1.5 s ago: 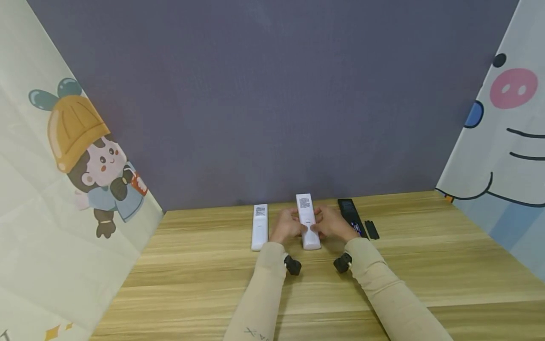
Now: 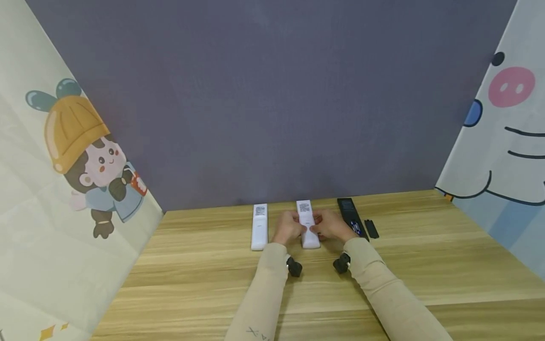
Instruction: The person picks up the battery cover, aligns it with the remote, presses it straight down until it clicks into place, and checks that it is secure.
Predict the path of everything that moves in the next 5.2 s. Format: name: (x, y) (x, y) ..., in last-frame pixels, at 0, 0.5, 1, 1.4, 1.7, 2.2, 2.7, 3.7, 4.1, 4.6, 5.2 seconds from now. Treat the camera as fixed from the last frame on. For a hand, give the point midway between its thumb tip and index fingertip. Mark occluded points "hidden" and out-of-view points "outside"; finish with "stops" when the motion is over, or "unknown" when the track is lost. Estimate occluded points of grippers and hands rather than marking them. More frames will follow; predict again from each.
left hand: (306, 230) (305, 225) (305, 224) (306, 225) (306, 225) (307, 218) (324, 210) (354, 222) (358, 218) stops
right hand: (313, 225) (314, 224) (314, 224) (314, 224) (315, 224) (336, 207) (368, 207) (374, 224) stops

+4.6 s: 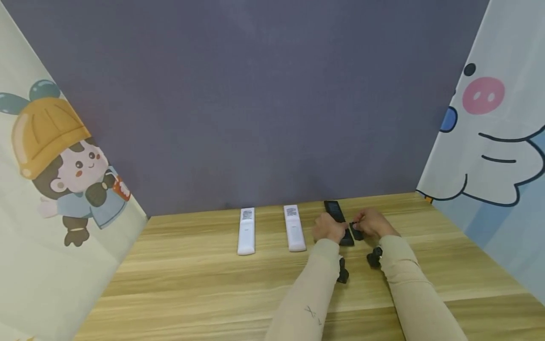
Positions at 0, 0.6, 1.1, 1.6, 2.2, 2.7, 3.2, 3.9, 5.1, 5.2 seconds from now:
black battery cover: (357, 231) (358, 231) (358, 231) (357, 231) (358, 232) (358, 232) (357, 231) (358, 221) (352, 219) (352, 219)
left hand: (344, 226) (346, 227) (339, 220) (338, 221) (339, 220) (340, 220) (339, 219) (341, 217) stops
right hand: (360, 228) (361, 228) (361, 228) (361, 228) (362, 229) (362, 228) (363, 226) (363, 215) (359, 211) (358, 212)

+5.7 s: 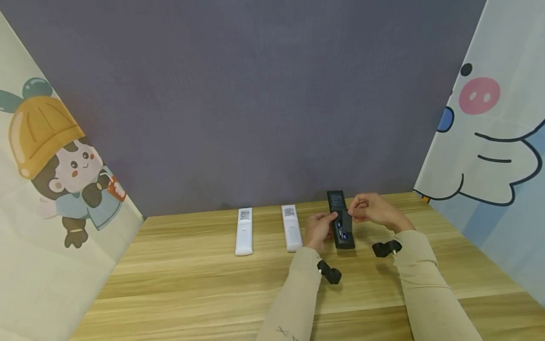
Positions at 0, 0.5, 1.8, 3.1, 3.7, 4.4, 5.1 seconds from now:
black battery cover: (347, 222) (346, 224) (343, 228) (343, 231) stops

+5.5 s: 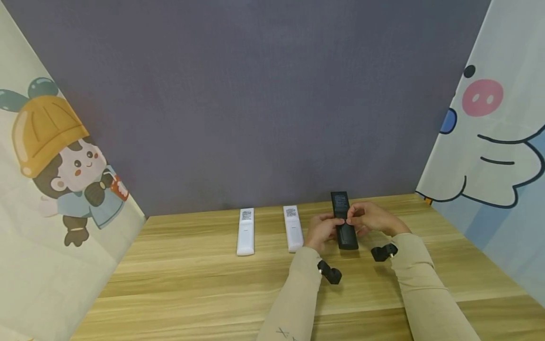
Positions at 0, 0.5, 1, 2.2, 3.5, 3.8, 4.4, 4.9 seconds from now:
left hand: (346, 219) (345, 218) (345, 219) (342, 223) (343, 232) stops

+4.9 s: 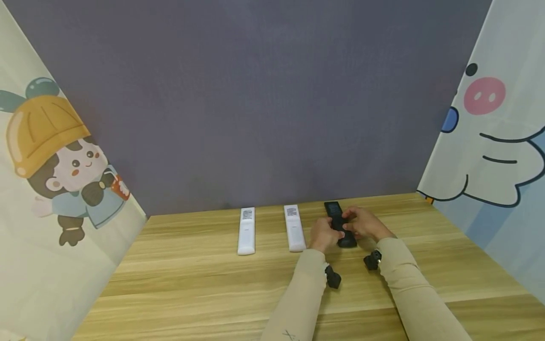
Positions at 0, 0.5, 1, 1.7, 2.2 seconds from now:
left hand: (341, 229) (341, 227) (342, 229) (347, 248) (318, 263)

